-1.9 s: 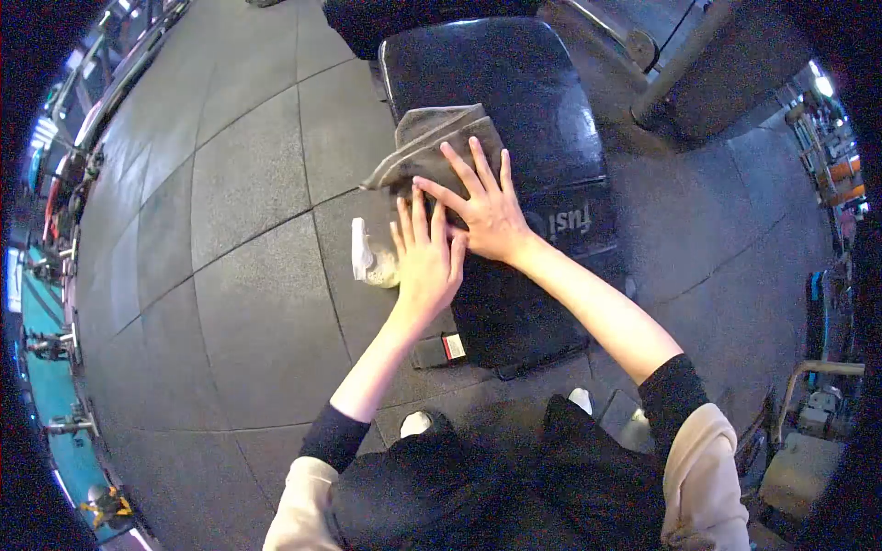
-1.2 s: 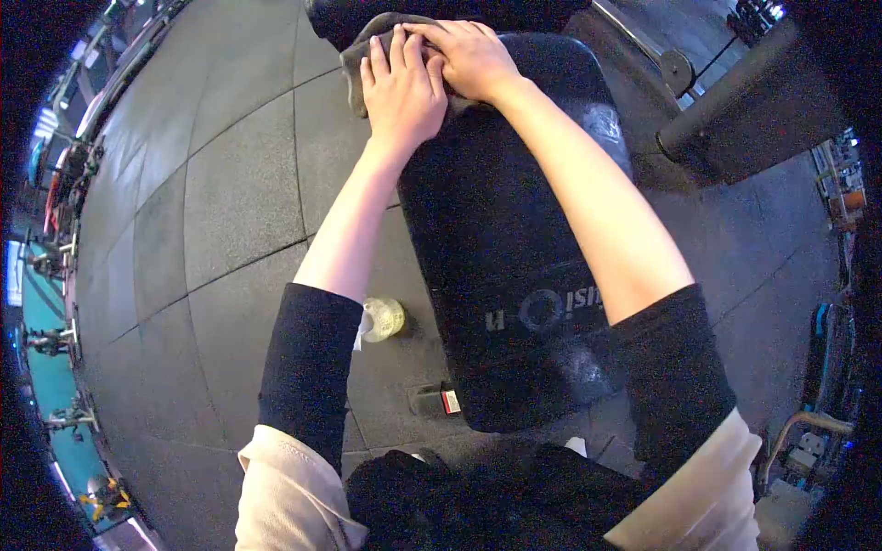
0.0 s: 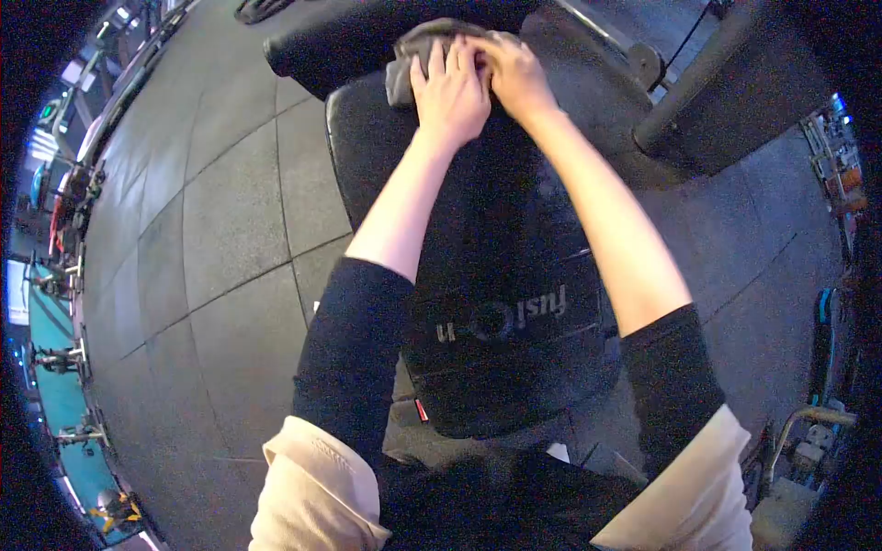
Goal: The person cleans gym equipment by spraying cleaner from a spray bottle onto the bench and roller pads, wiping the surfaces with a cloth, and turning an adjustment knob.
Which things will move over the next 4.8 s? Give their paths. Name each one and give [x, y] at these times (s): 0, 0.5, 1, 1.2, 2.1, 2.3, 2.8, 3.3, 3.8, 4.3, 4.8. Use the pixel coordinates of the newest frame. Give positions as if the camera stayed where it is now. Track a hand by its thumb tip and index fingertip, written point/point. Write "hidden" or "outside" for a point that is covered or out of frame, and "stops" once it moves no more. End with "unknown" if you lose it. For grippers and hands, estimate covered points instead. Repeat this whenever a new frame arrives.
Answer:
gray-brown cleaning cloth: [434, 55] [525, 193] [476, 37] [448, 57] [538, 91] [456, 33] [341, 212] [601, 238] [497, 302] [417, 361] [607, 323]
left hand: [488, 73]/[469, 44] [561, 260]/[565, 223] [516, 48]/[505, 33] [521, 45]/[509, 35] [534, 146]/[538, 119] [414, 71]/[410, 49] [351, 264]/[328, 249] [380, 424]/[368, 407] [360, 399]/[342, 384] [360, 397]/[337, 380] [354, 349]/[304, 325]
right hand: [482, 59]/[470, 38] [573, 243]/[565, 212] [520, 42]/[511, 27] [520, 38]/[517, 31] [545, 129]/[546, 110] [423, 54]/[421, 37] [341, 250]/[333, 241] [637, 251]/[636, 238] [471, 341]/[483, 335] [430, 410]/[417, 403] [605, 350]/[621, 340]

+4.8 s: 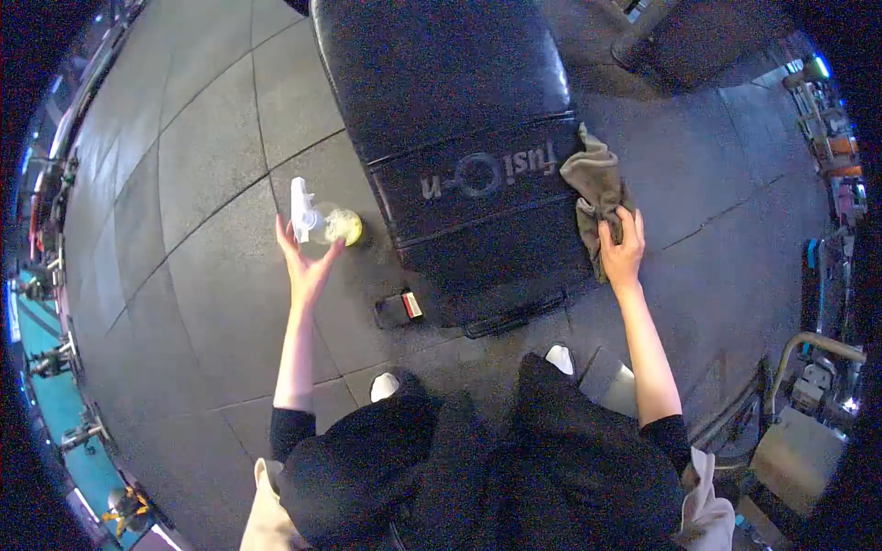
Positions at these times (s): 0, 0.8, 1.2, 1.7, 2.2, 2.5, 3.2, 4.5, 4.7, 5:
gray-brown cleaning cloth: [598, 193] [438, 316] [580, 277] [658, 259] [652, 261] [653, 261] [651, 261] [547, 205] [446, 267] [458, 285]
clear spray bottle with white nozzle: [325, 222] [345, 293] [420, 343] [426, 344] [448, 349] [397, 341] [463, 337] [330, 363] [340, 362] [356, 357]
left hand: [333, 238]/[280, 218] [356, 301]/[355, 267] [429, 352]/[427, 317] [429, 363]/[431, 319] [446, 364]/[444, 341] [410, 342]/[407, 319] [461, 350]/[458, 325] [338, 367]/[322, 348] [345, 362]/[331, 344] [364, 358]/[354, 337]
right hand: [601, 223]/[615, 210] [474, 350]/[471, 346] [610, 286]/[616, 283] [685, 274]/[702, 264] [681, 272]/[694, 258] [682, 273]/[693, 257] [678, 271]/[691, 256] [547, 229]/[541, 202] [435, 308]/[416, 296] [464, 324]/[449, 317]

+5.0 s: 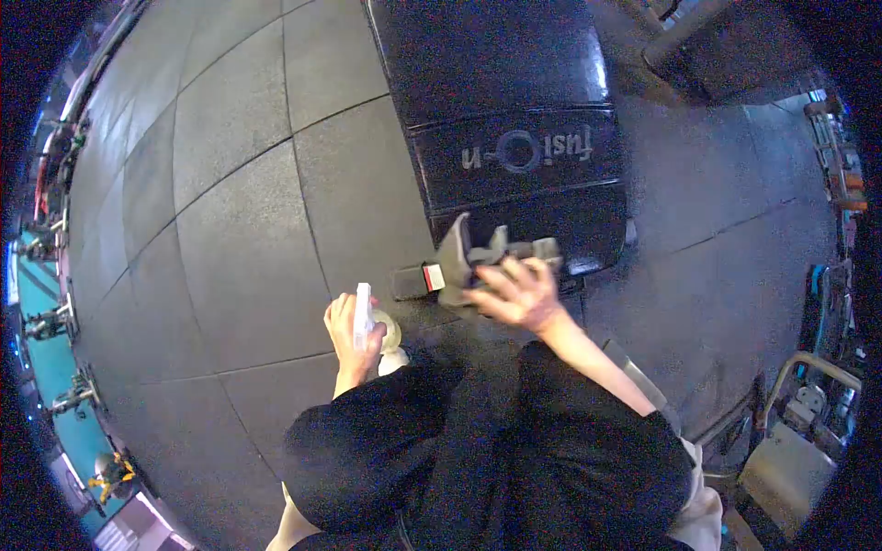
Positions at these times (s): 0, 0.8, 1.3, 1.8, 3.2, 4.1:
gray-brown cleaning cloth: [485, 259] [538, 228] [490, 217] [578, 138] [400, 62] outside
left hand: [381, 327]/[372, 304] [370, 316]/[361, 289] [366, 304]/[358, 288] [358, 315]/[342, 288] [376, 308]/[367, 290] [368, 318]/[358, 300]
right hand: [487, 298]/[475, 289] [529, 268]/[524, 258] [509, 245]/[504, 239] [588, 171]/[582, 157] [387, 101]/[374, 96] outside

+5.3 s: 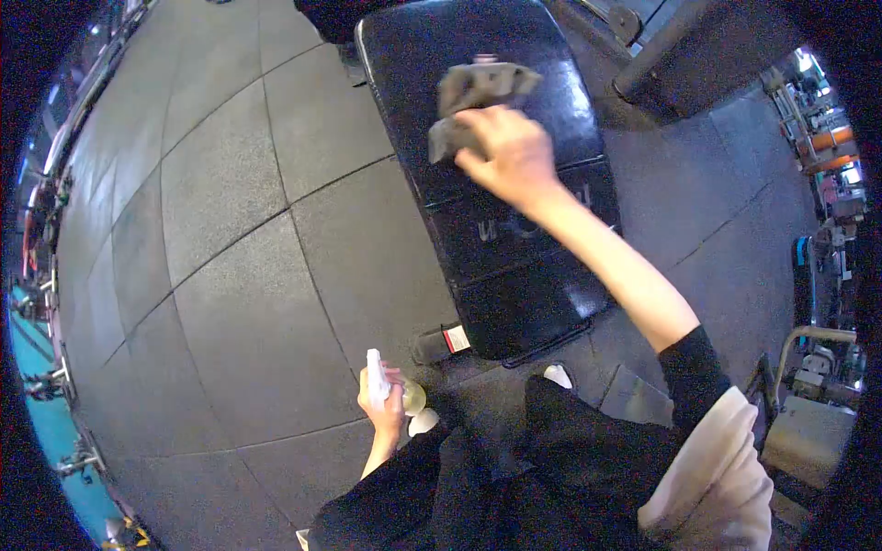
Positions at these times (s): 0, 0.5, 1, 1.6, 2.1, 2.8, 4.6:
gray-brown cleaning cloth: [475, 102] [473, 106] [523, 102] [448, 255] [576, 199] [462, 298] [617, 184]
right hand: [466, 154]/[466, 120] [513, 157]/[503, 129] [537, 155]/[528, 123] [450, 306]/[424, 283] [602, 219]/[607, 192] [498, 345]/[483, 329] [608, 165]/[597, 168]

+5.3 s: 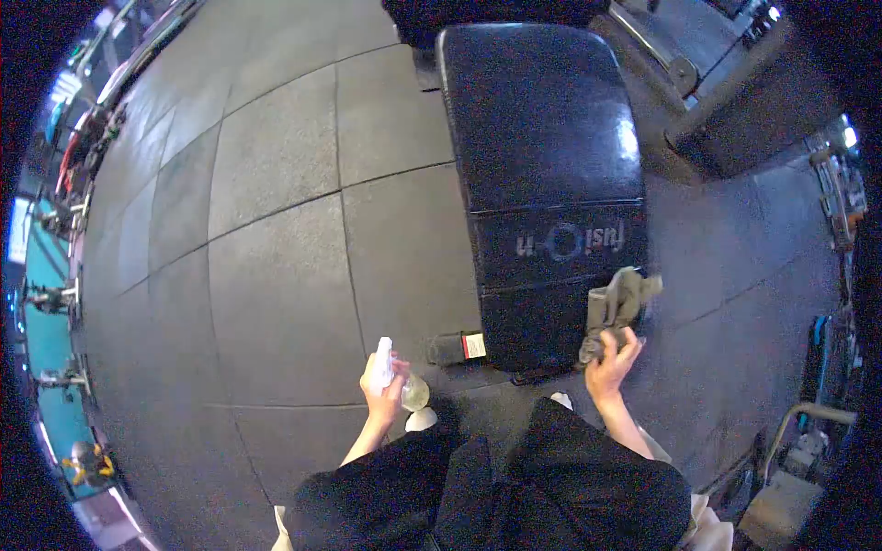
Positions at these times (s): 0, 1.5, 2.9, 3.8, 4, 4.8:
gray-brown cleaning cloth: [616, 310] [562, 47] [552, 28] [565, 39] [515, 3] outside
clear spray bottle with white nozzle: [400, 380] [308, 23] outside outside outside outside
left hand: [398, 376]/[386, 345] outside outside outside outside outside
right hand: [596, 352]/[601, 333] [531, 58]/[554, 40] [525, 45]/[533, 34] [526, 58]/[549, 41] [475, 13]/[499, 9] outside

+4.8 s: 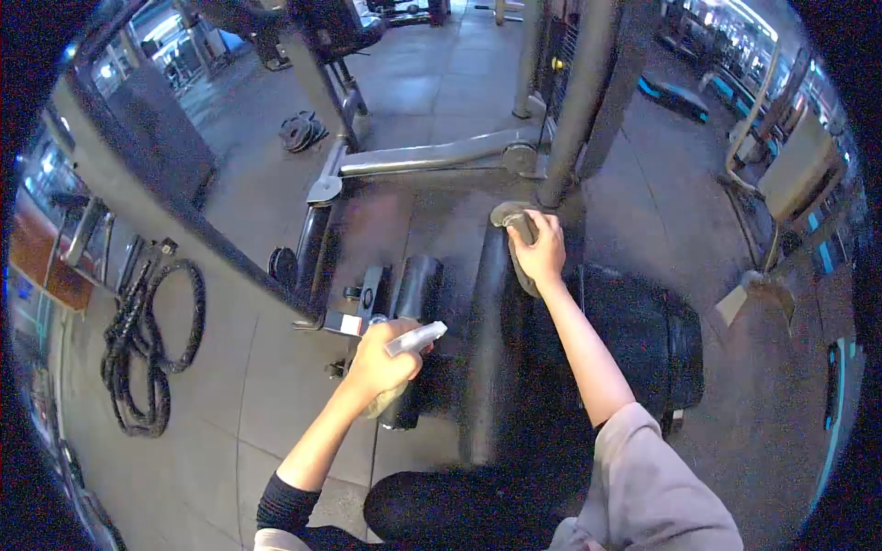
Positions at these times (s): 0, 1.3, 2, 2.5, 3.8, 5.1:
gray-brown cleaning cloth: [518, 234] [560, 436] [508, 433] [509, 432] [474, 420] [477, 242]
clear spray bottle with white nozzle: [401, 358] [400, 363] [414, 337] [410, 331] [384, 419] [300, 444]
left hand: [409, 360]/[429, 338] [413, 370]/[423, 365] [425, 315]/[430, 303] [414, 306]/[418, 297] [394, 434]/[407, 424] [302, 448]/[289, 432]
right hand: [509, 229]/[526, 212] [573, 448]/[580, 429] [501, 450]/[520, 435] [501, 446]/[519, 432] [481, 450]/[478, 426] [481, 246]/[486, 237]

